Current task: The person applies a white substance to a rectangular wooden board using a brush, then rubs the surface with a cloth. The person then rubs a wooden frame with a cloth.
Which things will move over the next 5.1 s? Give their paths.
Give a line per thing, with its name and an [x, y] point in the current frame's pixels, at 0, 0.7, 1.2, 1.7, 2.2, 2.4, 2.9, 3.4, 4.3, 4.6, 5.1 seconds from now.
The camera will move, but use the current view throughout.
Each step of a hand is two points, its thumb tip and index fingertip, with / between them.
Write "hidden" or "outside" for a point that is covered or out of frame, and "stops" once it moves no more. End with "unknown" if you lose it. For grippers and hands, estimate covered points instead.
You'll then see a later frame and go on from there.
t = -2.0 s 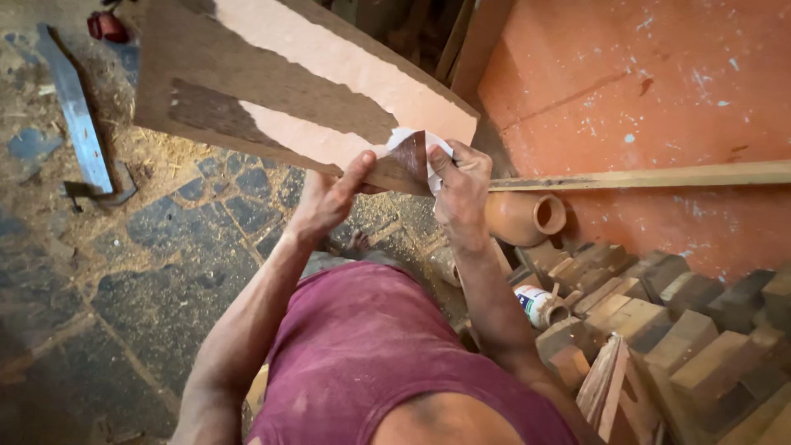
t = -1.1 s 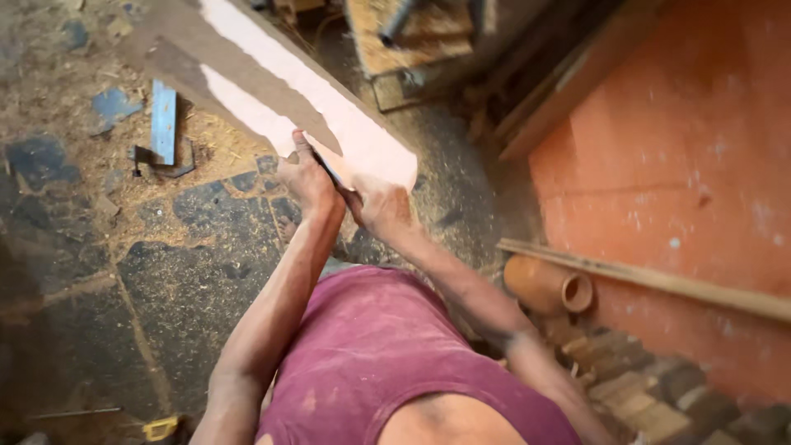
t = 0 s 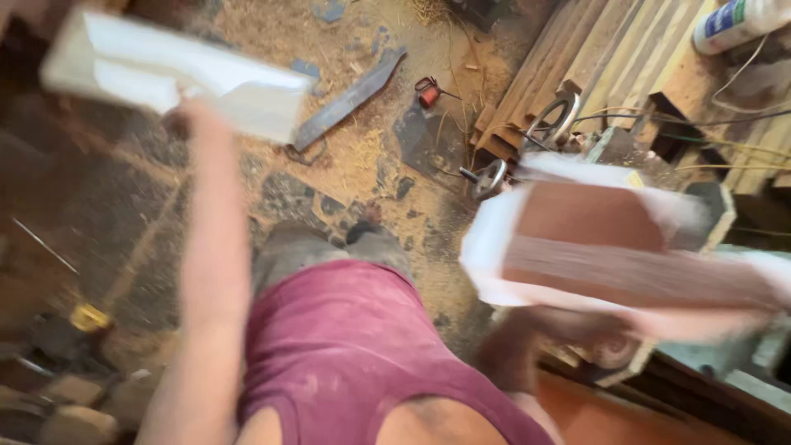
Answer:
long brown laminate board with white paper patches: [179, 77] outside outside outside outside outside outside outside outside outside outside
torn white and brown paper sheet: [606, 247] [480, 76] [480, 76] [480, 76] hidden hidden hidden hidden hidden hidden hidden
left hand: [196, 78]/[210, 86] outside outside outside outside outside outside outside outside outside outside
right hand: [549, 193]/[537, 196] [238, 49]/outside outside outside outside outside outside outside outside outside outside

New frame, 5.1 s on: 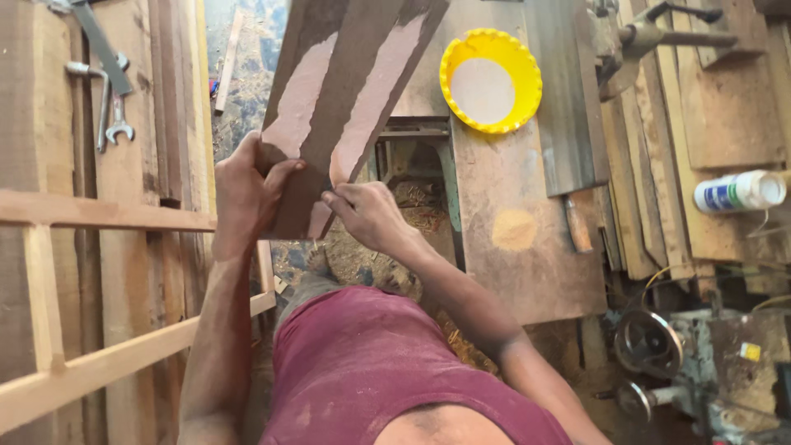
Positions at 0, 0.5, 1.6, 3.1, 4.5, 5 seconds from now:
long brown laminate board with white paper patches: [340, 105] [311, 159] [259, 178] [238, 172] [310, 143] [255, 124]
left hand: [300, 161]/[273, 156] [256, 151]/[273, 184] [221, 168]/[221, 196] [206, 183]/[217, 194] [312, 187]/[315, 182] [305, 176]/[305, 174]
right hand: [328, 196]/[336, 200] [293, 234]/[299, 246] [287, 232]/[315, 194] [371, 220]/[356, 196] [402, 184]/[393, 175] [392, 189]/[401, 168]

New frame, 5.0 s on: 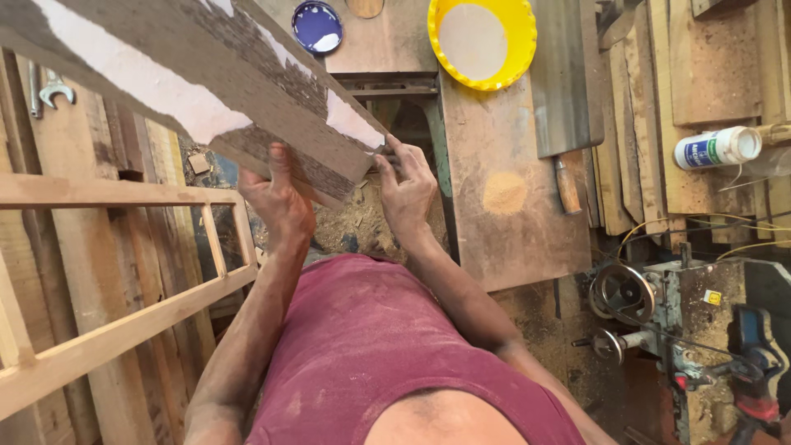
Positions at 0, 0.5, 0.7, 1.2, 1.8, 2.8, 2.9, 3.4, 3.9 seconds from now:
long brown laminate board with white paper patches: [216, 87] [193, 76] [188, 66] [181, 99] [166, 97] [158, 86] [187, 105] [255, 139] [175, 98]
left hand: [282, 148]/[282, 144] [286, 152]/[294, 166] [288, 154]/[293, 168] [307, 162]/[307, 156] [311, 165]/[305, 155] [313, 158]/[314, 149] [320, 162]/[322, 154] [335, 172]/[335, 160] [324, 152]/[324, 151]
right hand: [379, 157]/[388, 134] [379, 137]/[391, 121] [377, 136]/[388, 119] [371, 123]/[375, 110] [374, 123]/[375, 116] [384, 120]/[388, 115] [383, 118]/[382, 113] [391, 119]/[386, 122] [393, 122]/[392, 122]

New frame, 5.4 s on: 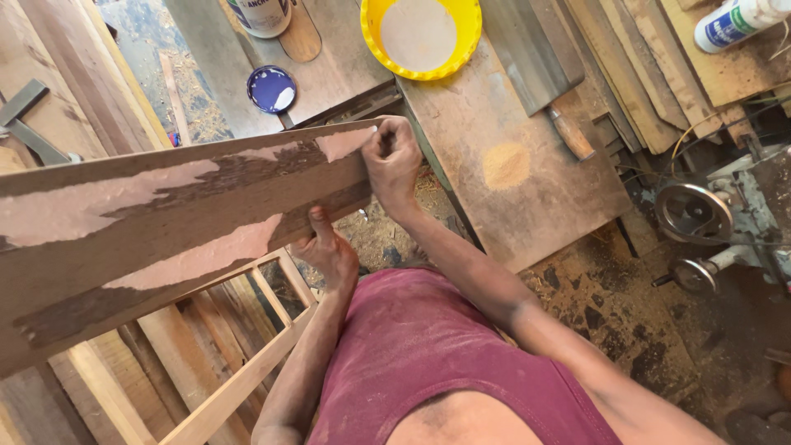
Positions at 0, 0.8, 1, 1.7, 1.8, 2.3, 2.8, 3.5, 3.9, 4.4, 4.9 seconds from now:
long brown laminate board with white paper patches: [185, 229] [360, 202] [367, 200] [379, 217] [382, 213] [373, 211] [302, 169] [230, 243] [280, 175] [333, 182] [356, 184]
left hand: [315, 213]/[332, 234] [355, 201]/[351, 191] [366, 197]/[363, 188] [371, 205]/[373, 203] [360, 211]/[372, 221] [339, 202]/[363, 222] [245, 174]/[289, 187] [110, 226]/[118, 224] [253, 198]/[270, 185] [357, 265]/[338, 226] [364, 170]/[357, 174]
right hand: [373, 135]/[379, 133] [371, 142]/[374, 135] [367, 140]/[373, 123] [354, 133]/[353, 128] [351, 138]/[349, 134] [357, 166]/[353, 164] [379, 245]/[382, 246] [389, 245]/[389, 236] [410, 204]/[410, 185] [448, 160]/[446, 137] [393, 151]/[390, 133]

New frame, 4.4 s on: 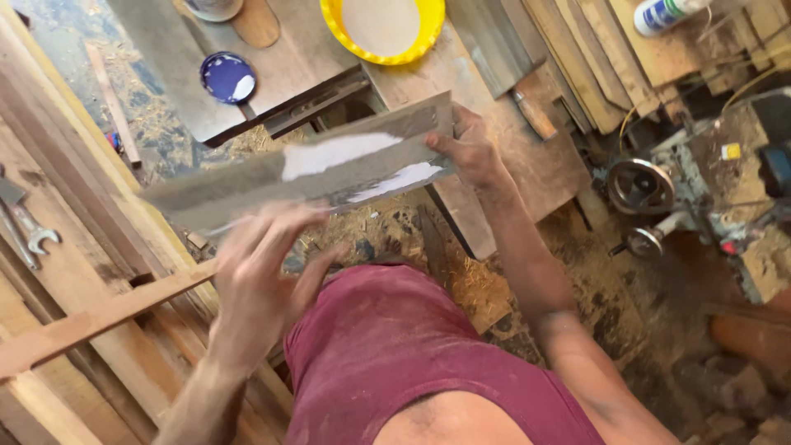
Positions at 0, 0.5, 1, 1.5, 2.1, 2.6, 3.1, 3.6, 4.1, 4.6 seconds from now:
long brown laminate board with white paper patches: [309, 167] [332, 167] [322, 200] [317, 149] [315, 154] [386, 202] [419, 215] [422, 201] [421, 191] [418, 190]
small grey-brown laminate scraper piece: hidden hidden hidden [386, 49] [511, 146] [531, 219] [547, 187] [532, 140] [494, 134] [465, 180]
left hand: [349, 247]/[326, 208] [340, 153]/[332, 158] [328, 129]/[325, 139] [324, 93]/[320, 93] [229, 141]/[243, 130] [311, 173]/[322, 174] [373, 200]/[368, 200] [386, 184]/[381, 190] [389, 176]/[379, 188] [393, 174]/[387, 185]
right hand: [427, 137]/[422, 115] [369, 132]/[365, 113] [343, 101]/[346, 93] [380, 68]/[379, 53] [529, 139]/[515, 133] [555, 214]/[539, 205] [550, 191]/[543, 192] [531, 144]/[538, 142] [494, 144]/[493, 140] [478, 179]/[472, 176]

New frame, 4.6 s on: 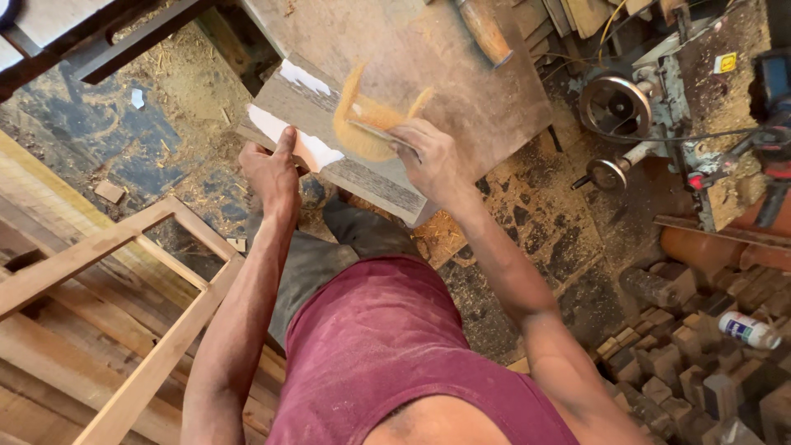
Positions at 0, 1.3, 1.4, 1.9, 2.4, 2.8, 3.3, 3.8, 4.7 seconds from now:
long brown laminate board with white paper patches: [336, 142] [346, 113] [352, 112] [472, 107] stops
small grey-brown laminate scraper piece: [383, 136] [421, 119] [428, 121] [437, 135] [383, 164] [415, 131] outside outside [326, 80]
left hand: [291, 128]/[287, 143] [309, 104]/[299, 122] [314, 102]/[307, 117] [362, 129]/[319, 116] [374, 174]/[368, 166] [388, 141]/[392, 135] outside outside outside
right hand: [400, 134]/[394, 129] [421, 126]/[422, 116] [432, 124]/[439, 113] [451, 148]/[448, 123] [412, 178]/[411, 154] [402, 147]/[405, 116] outside outside [330, 82]/[350, 77]

